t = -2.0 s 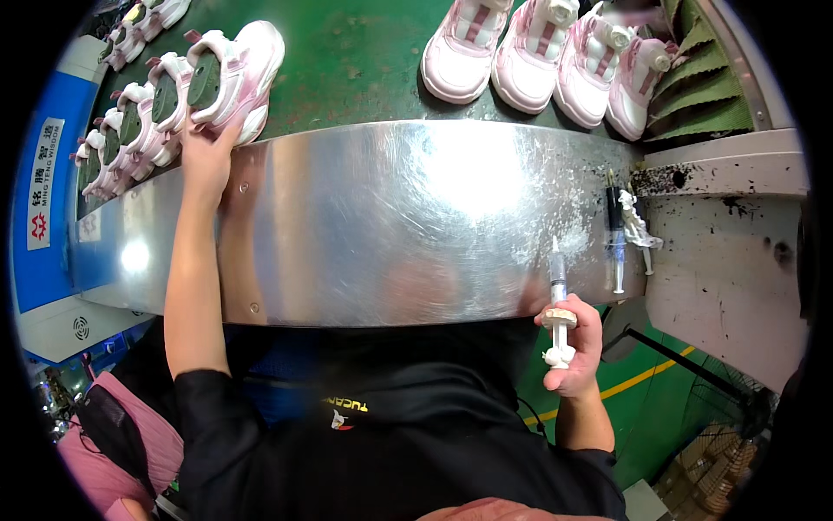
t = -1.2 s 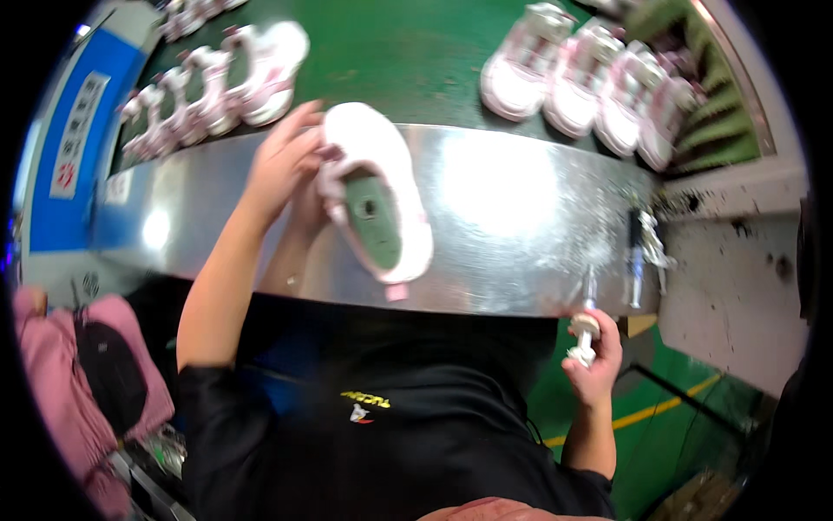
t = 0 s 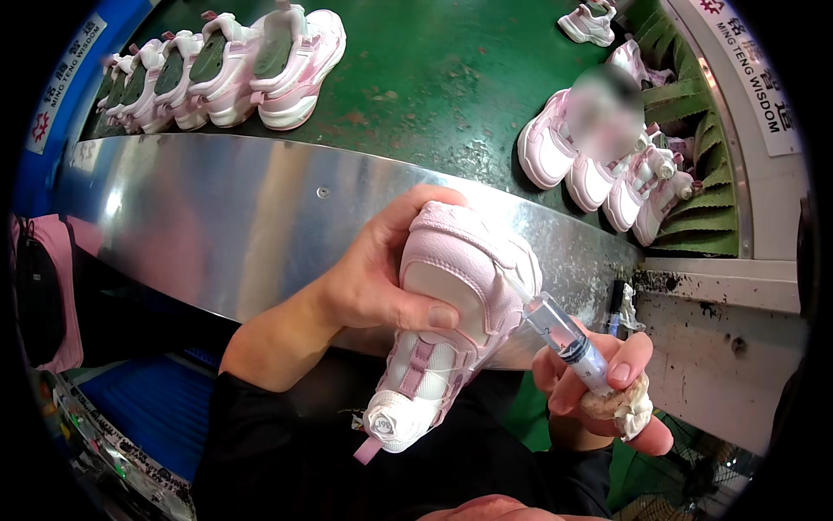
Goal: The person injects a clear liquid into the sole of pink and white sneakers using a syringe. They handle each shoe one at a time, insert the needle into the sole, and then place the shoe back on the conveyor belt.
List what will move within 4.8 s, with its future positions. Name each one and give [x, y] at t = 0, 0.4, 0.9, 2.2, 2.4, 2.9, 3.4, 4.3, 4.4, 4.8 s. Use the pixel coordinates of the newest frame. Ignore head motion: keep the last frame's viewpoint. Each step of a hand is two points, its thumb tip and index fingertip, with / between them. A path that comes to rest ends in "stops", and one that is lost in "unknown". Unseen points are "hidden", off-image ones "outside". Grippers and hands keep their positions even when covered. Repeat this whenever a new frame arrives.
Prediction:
clear syringe with padded plunger: [578, 350] [574, 347] [561, 337] [521, 379] [516, 385] [508, 393] [508, 392] [494, 381] [492, 376] [472, 358]
pink and white sneaker: [449, 319] [446, 312] [439, 301] [409, 277] [407, 281] [406, 285] [403, 287] [367, 289] [356, 293] [319, 293]
left hand: [447, 333]/[467, 206] [444, 318]/[459, 194] [429, 297]/[451, 176] [373, 192]/[404, 183] [372, 177]/[410, 173] [366, 162]/[411, 156] [373, 161]/[424, 158] [316, 191]/[351, 195] [300, 209]/[330, 209] [280, 334]/[259, 270]
right hand: [668, 445]/[611, 383] [653, 457]/[610, 382] [622, 469]/[581, 373] [589, 460]/[539, 400] [582, 465]/[535, 404] [566, 471]/[524, 414] [572, 459]/[526, 409] [536, 461]/[507, 401] [531, 459]/[505, 396] [491, 449]/[481, 379]

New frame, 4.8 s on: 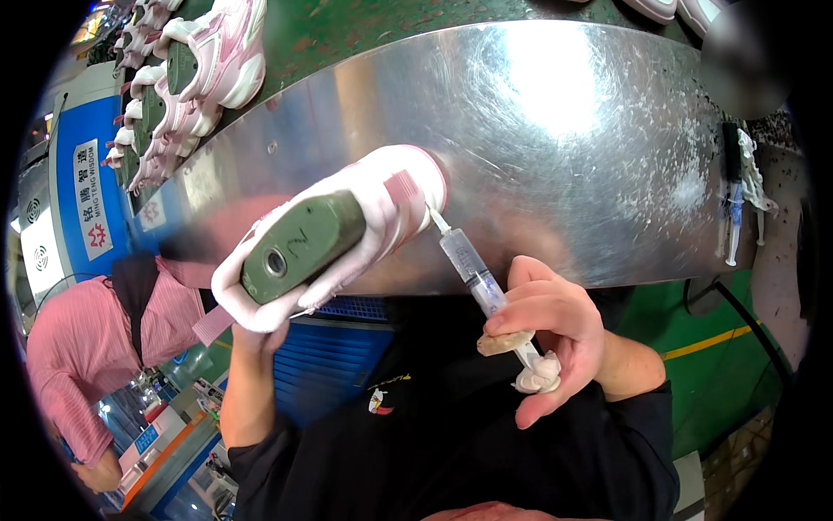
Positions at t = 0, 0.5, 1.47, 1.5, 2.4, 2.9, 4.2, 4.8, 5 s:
clear syringe with padded plunger: [484, 289] [476, 308] [553, 440] [557, 441] [584, 438] [559, 408] [636, 206] [629, 207] [643, 235]
pink and white sneaker: [332, 237] [348, 259] [384, 258] [390, 256] [409, 244] [387, 214] outside outside outside
pink and white sneaker: [219, 52] [219, 52] [219, 52] [219, 52] [219, 52] [219, 52] [219, 52] [251, 27] [259, 49]
left hand: [295, 294]/[266, 241] [348, 353]/[360, 278] [459, 356]/[496, 327] [464, 352]/[501, 324] [491, 321]/[534, 284] [483, 309]/[552, 284] outside [243, 43]/[226, 45] [223, 83]/[232, 74]
right hand: [515, 428]/[491, 327] [497, 449]/[476, 347] outside/[523, 501] outside/[526, 501] outside/[538, 480] [499, 452]/[514, 438] [574, 284]/[625, 217] [572, 285]/[620, 226] [580, 305]/[630, 247]

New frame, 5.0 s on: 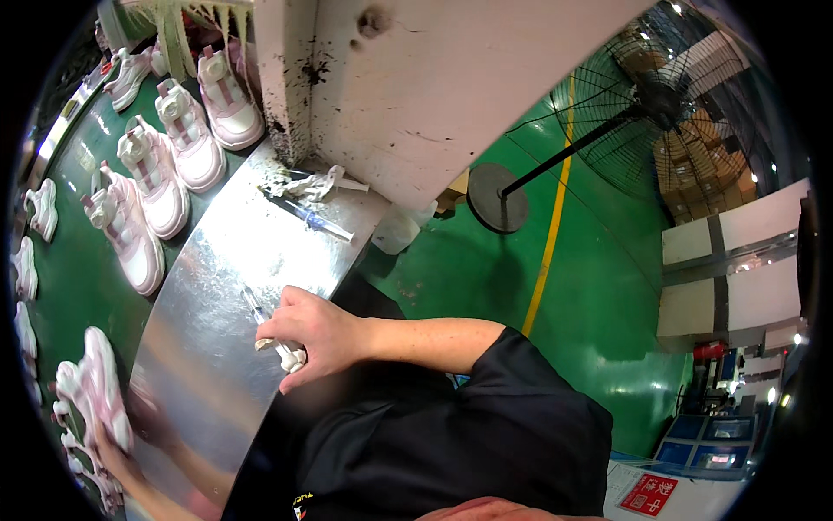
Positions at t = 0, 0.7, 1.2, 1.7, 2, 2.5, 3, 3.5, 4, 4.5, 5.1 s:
clear syringe with padded plunger: [267, 323] [310, 318] [180, 391] [149, 419] [152, 414] [168, 406] [201, 403] [247, 412] [264, 419] [274, 415] [272, 414]
pink and white sneaker: [99, 388] [189, 384] [206, 406] [209, 420] [208, 418] [209, 412] [206, 415] [208, 420] [218, 424] [219, 430] [215, 431]
left hand: [99, 419]/[99, 412] [125, 382]/[126, 378] [148, 438]/[109, 395] [160, 460]/[119, 405] [158, 457]/[117, 401] [149, 452]/[117, 395] [140, 442]/[119, 397] [126, 441]/[120, 402] [124, 435]/[132, 421] [120, 428]/[130, 414] [119, 424]/[130, 409]
right hand: [288, 384]/[262, 339] [338, 370]/[312, 304] [217, 418]/[174, 401] [145, 447]/[136, 433] [169, 460]/[138, 429] [204, 449]/[161, 427] [259, 440]/[195, 420] [312, 446]/[246, 430] [328, 458]/[262, 435] [333, 434]/[272, 428] [329, 440]/[272, 429]

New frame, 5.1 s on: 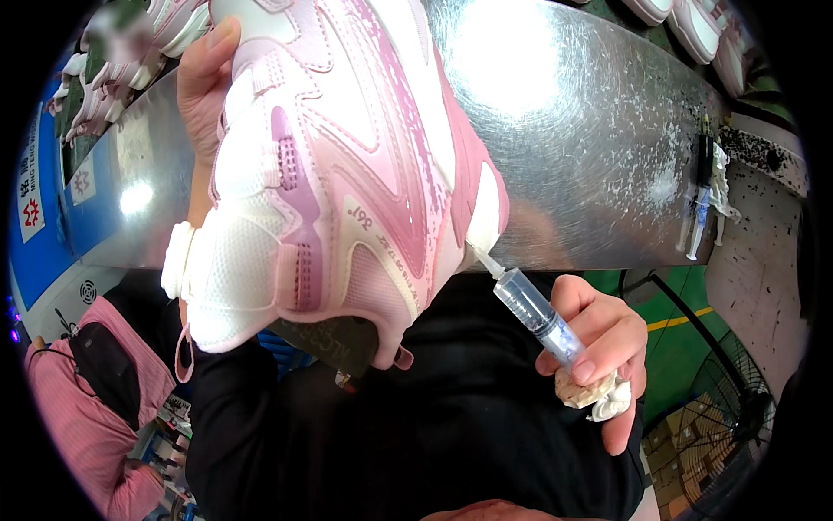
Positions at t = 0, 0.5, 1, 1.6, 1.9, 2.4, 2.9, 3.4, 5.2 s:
clear syringe with padded plunger: [549, 327] [530, 332] [490, 287] [473, 308] [480, 368] [562, 431] [591, 428] [586, 415] [663, 262]
pink and white sneaker: [341, 176] [360, 182] [336, 201] [327, 236] [324, 243] [369, 244] [412, 239] [414, 227] outside
left hand: [212, 35]/[276, 31] [214, 46]/[294, 40] [281, 271]/[229, 183] [312, 354]/[323, 279] [356, 363]/[389, 292] [440, 350]/[481, 316] [502, 318]/[542, 281] [526, 303]/[573, 280] outside
right hand: [614, 456]/[569, 376] [571, 454]/[544, 374] [519, 428]/[503, 338] [491, 454]/[481, 365] [508, 501]/[488, 419] outside/[550, 489] outside/[563, 481] [513, 489]/[546, 459] [646, 293]/[655, 282]

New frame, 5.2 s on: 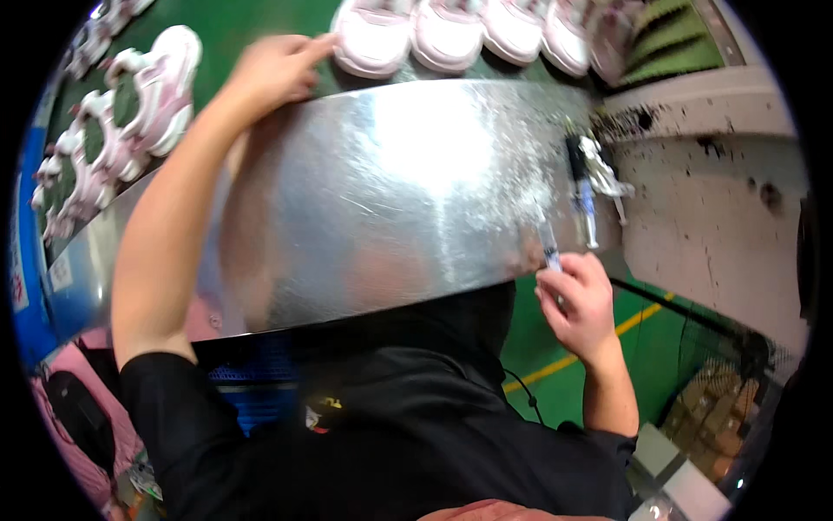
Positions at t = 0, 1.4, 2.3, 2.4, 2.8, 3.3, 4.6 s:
clear syringe with padded plunger: [552, 258] [543, 277] [386, 311] [360, 306] [318, 288] [327, 268] [409, 314]
pink and white sneaker: [374, 33] [351, 3] stops
pink and white sneaker: [156, 91] [245, 204] [252, 274] [252, 278] [244, 282] [243, 276] [256, 246]
left hand: [333, 41]/[318, 63] [171, 213]/[156, 167] [206, 277]/[205, 148] [214, 288]/[205, 153] [212, 304]/[202, 161] [198, 281]/[205, 149] [160, 186]/[206, 141]
right hand: [547, 289]/[547, 276] [549, 354]/[546, 269] [646, 504]/[405, 394] [639, 513]/[366, 392] outside/[302, 364] [545, 508]/[323, 340] [523, 428]/[421, 344]

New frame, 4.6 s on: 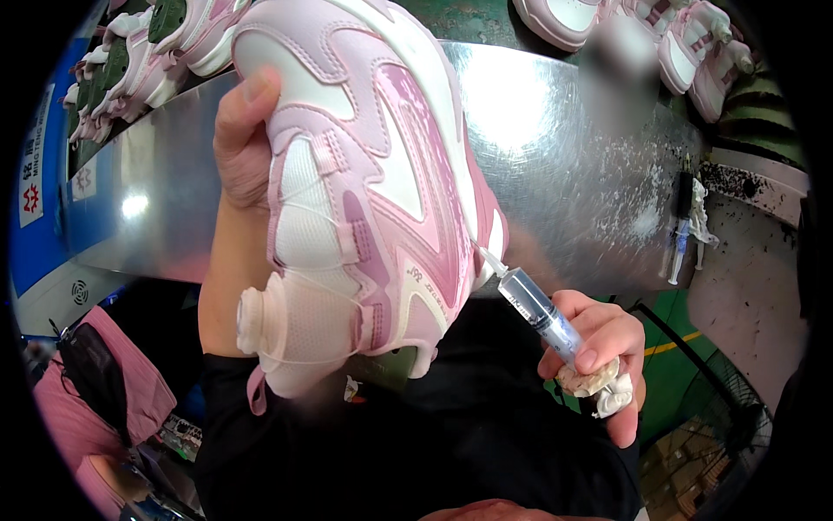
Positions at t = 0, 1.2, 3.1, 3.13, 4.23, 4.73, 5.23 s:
clear syringe with padded plunger: [551, 324] [546, 327] [492, 385] [497, 391] [591, 415] [554, 387] [623, 265]
pink and white sneaker: [367, 195] [358, 202] [337, 254] [339, 255] [429, 241] [432, 213] [350, 232]
left hand: [249, 82]/[330, 41] [250, 55]/[317, 23] [371, 379]/[400, 302] [375, 378]/[408, 307] [509, 323]/[548, 296] [530, 293]/[570, 267] [310, 359]/[325, 275]
right hand: [623, 454]/[570, 365] [623, 438]/[570, 362] [526, 502]/[498, 428] [531, 510]/[504, 434] [538, 511]/[564, 461] [496, 447]/[529, 422] [567, 341]/[614, 268]

